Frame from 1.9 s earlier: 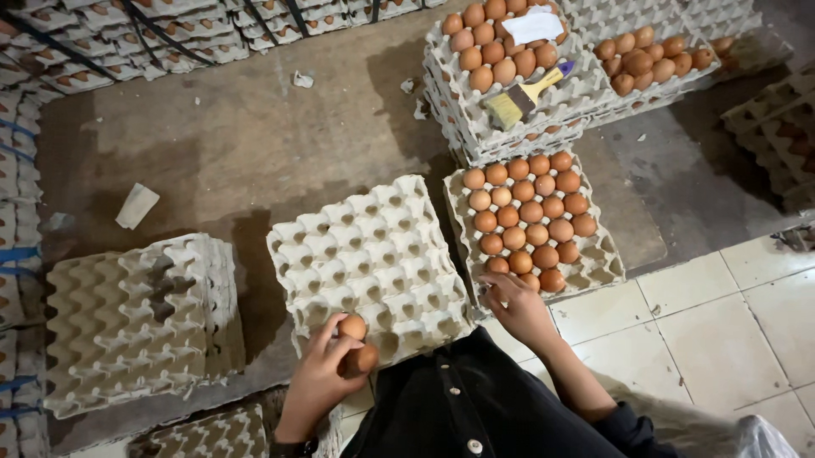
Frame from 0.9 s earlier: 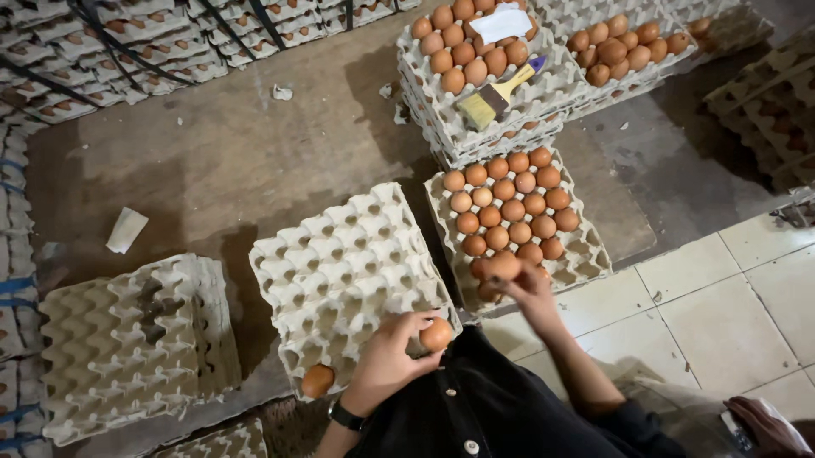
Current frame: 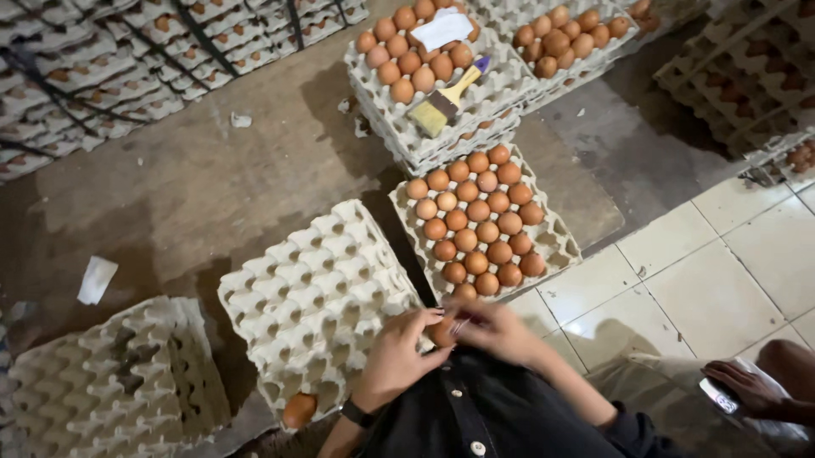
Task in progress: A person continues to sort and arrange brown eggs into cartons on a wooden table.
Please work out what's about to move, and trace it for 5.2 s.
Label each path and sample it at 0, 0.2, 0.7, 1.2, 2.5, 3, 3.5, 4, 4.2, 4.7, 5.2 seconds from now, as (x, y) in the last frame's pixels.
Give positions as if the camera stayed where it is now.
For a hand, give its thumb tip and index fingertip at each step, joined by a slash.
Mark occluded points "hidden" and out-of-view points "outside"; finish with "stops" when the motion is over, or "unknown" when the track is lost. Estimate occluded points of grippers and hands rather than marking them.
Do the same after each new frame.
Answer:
gray cardboard egg tray: (322, 309) (322, 309) (322, 309) (330, 306) (338, 323) (348, 314) (313, 324) (481, 241) (521, 242) (493, 230) (496, 221)
brown egg: (442, 331) (472, 315) (560, 256) (556, 262) (572, 264) (572, 264) (572, 264) (572, 264) hidden hidden hidden
brown egg: (299, 410) (299, 410) hidden hidden (491, 347) (535, 234) (544, 236) (544, 236) hidden hidden hidden
left hand: (448, 348)/(439, 319) (460, 343)/(455, 307) (339, 376)/(315, 347) (308, 408)/(320, 380) (470, 392)/(453, 341) (399, 367)/(390, 325) (348, 385)/(346, 344) (477, 320)/(487, 300) (514, 306)/(524, 297) (429, 314)/(432, 272) (471, 307)/(458, 282)
right hand: (454, 329)/(442, 305) (455, 333)/(451, 297) (549, 269)/(559, 243) (551, 241)/(557, 238) (487, 369)/(491, 347) (533, 245)/(536, 220) (565, 244)/(557, 230) (602, 214)/(570, 203) (593, 218)/(574, 217) (559, 259)/(553, 245) (570, 252)/(570, 245)

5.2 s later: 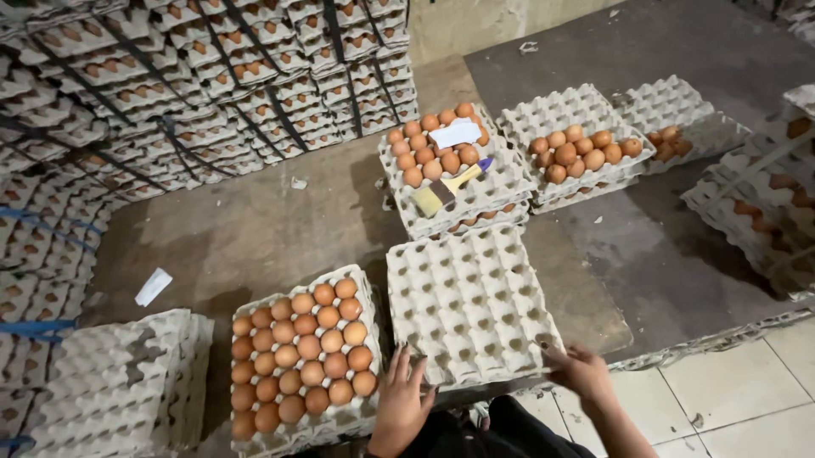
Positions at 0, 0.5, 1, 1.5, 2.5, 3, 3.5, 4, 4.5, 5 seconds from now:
paintbrush with purple tip: (448, 188) (448, 188) (448, 188) (448, 188) (331, 308) (336, 372) (336, 364) (328, 337) (336, 306) (298, 332)
left hand: (434, 388)/(426, 359) (312, 395)/(296, 374) (367, 388)/(331, 360) (371, 388)/(334, 360) (381, 397)/(321, 365) (381, 400)/(314, 372) (349, 420)/(266, 427) (323, 424)/(243, 426) (304, 438)/(237, 406) (287, 442)/(237, 407)
right hand: (545, 352)/(549, 347) (481, 359)/(478, 342) (464, 366)/(452, 332) (437, 233)/(449, 217) (337, 323)/(324, 313) (346, 382)/(340, 377) (348, 375)/(332, 367) (351, 324)/(325, 337) (342, 322)/(339, 309) (314, 345)/(291, 333)

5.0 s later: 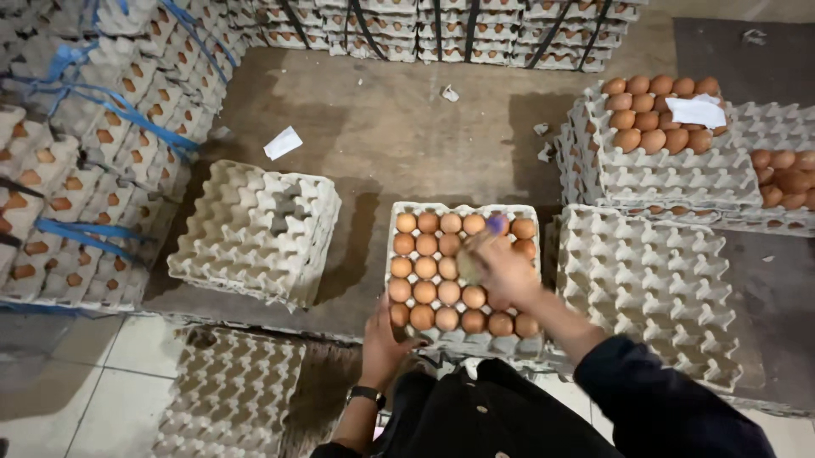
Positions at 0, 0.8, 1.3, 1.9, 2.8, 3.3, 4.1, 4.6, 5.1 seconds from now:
paintbrush with purple tip: (479, 248) (413, 217) (500, 210) (525, 260) (506, 208) (511, 280) (488, 267) (422, 282) (434, 314)
left hand: (428, 340)/(385, 291) (396, 330)/(386, 294) stops
right hand: (483, 265)/(470, 245) (417, 244)/(412, 218) (487, 217)/(484, 202) (508, 282)/(512, 253) (493, 220)/(496, 214) (507, 285)/(500, 295) (490, 288)/(482, 286) (437, 308)/(421, 310) (445, 324)/(441, 328)

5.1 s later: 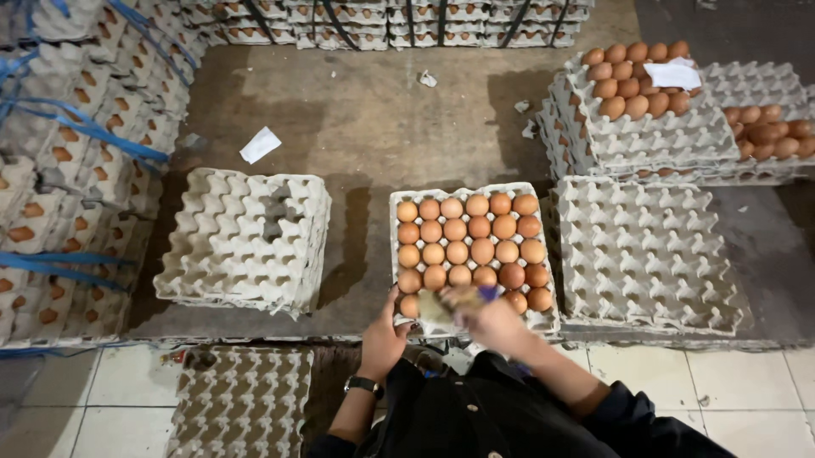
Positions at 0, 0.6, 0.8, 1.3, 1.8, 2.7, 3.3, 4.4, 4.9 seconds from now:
paintbrush with purple tip: (455, 302) (486, 295) (509, 285) (568, 292) (610, 289) (580, 202) (642, 135) stops
brown egg: (525, 204) (525, 204) (525, 204) (525, 204) (525, 204) (525, 204) (525, 204) (576, 196) (577, 195)
left hand: (410, 326)/(394, 288) (411, 325)/(394, 289) (411, 325)/(396, 288) (411, 323)/(395, 286) (409, 326)/(396, 287) (408, 327)/(389, 292) (409, 329)/(390, 291) (413, 330)/(390, 292) (409, 334)/(389, 320)
right hand: (464, 310)/(460, 315) (484, 314)/(474, 313) (501, 306)/(494, 312) (556, 317)/(551, 321) (596, 306)/(589, 305) (573, 219)/(567, 218) (646, 140)/(669, 130) (579, 184)/(581, 194) (501, 210)/(490, 188)

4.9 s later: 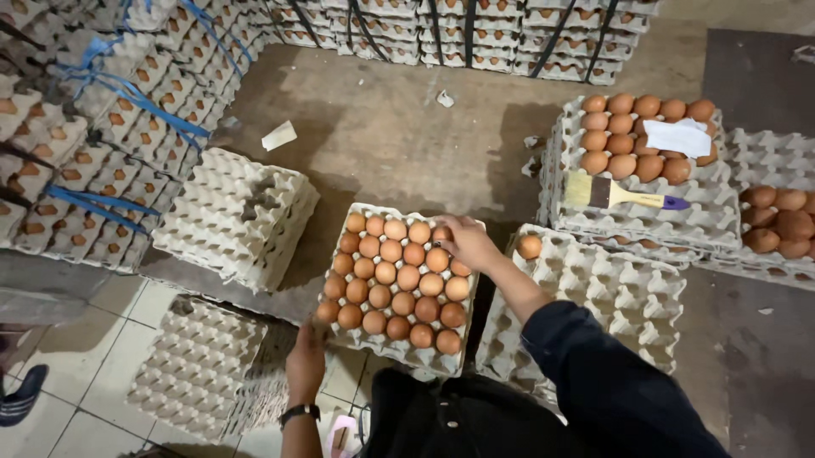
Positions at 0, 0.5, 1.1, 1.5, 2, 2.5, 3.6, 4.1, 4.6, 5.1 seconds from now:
brown egg: (442, 234) (558, 257) stops
brown egg: (461, 266) (461, 266) (460, 266) (582, 259) stops
brown egg: (457, 289) (457, 289) (457, 289) (457, 289) (456, 287) (610, 266) (610, 273) stops
brown egg: (452, 314) (452, 314) (452, 314) (452, 314) (452, 314) (452, 314) (648, 285) (639, 282) stops
brown egg: (448, 341) (448, 341) (448, 341) (448, 341) (448, 341) (448, 341) (448, 341) (446, 341) (567, 308) (663, 288)
left hand: (321, 336)/(311, 318) (324, 341)/(311, 325) (316, 321)/(307, 297) (368, 313)/(347, 280) stops
right hand: (441, 243)/(435, 219) (553, 265)/(554, 243) (452, 267)/(463, 260) (570, 257)/(590, 254) (442, 297)/(458, 270) (609, 269)/(618, 253) (636, 281)/(657, 270) (431, 349)/(437, 319) (587, 307)/(577, 301) (656, 299)/(654, 270)

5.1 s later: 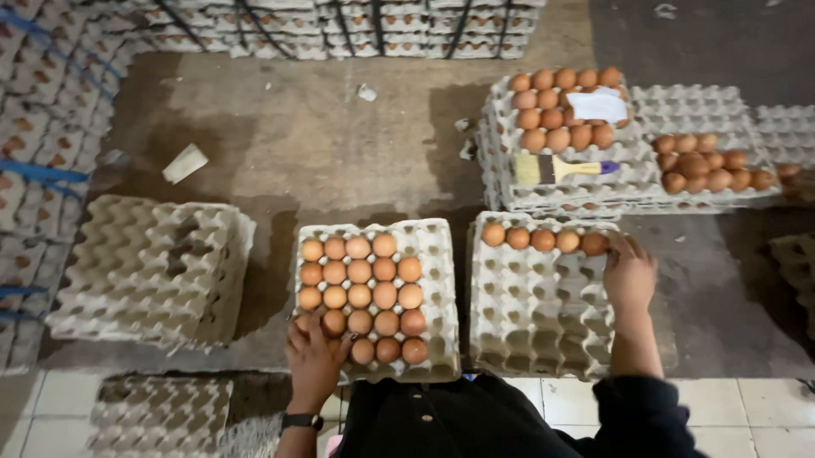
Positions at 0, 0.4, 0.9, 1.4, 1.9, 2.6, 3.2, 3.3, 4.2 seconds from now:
brown egg: (409, 270) (410, 269) (491, 252) (495, 258) stops
brown egg: (383, 246) (383, 246) (383, 246) (384, 243) (428, 258) (499, 281) stops
brown egg: (410, 295) (410, 295) (410, 295) (410, 295) (410, 295) (410, 295) (439, 288) (477, 292) (495, 310)
brown egg: (312, 249) (312, 249) (312, 249) (312, 249) (312, 249) (312, 247) (421, 303) (436, 311) (493, 337)
left hand: (353, 341)/(316, 313) (353, 339)/(316, 314) (352, 337)/(316, 313) (352, 337)/(316, 313) (340, 335)/(312, 309) (321, 253)/(307, 243) (417, 309)/(417, 281) (438, 327)/(437, 293) (365, 248)/(348, 235)
right hand: (616, 257)/(609, 232) (410, 282)/(407, 250) (482, 261)/(493, 240) (366, 252)/(386, 234) (473, 266)/(490, 245) (466, 296)/(472, 284) (425, 303)/(430, 283) (461, 300)/(472, 283) (513, 320)/(512, 312)

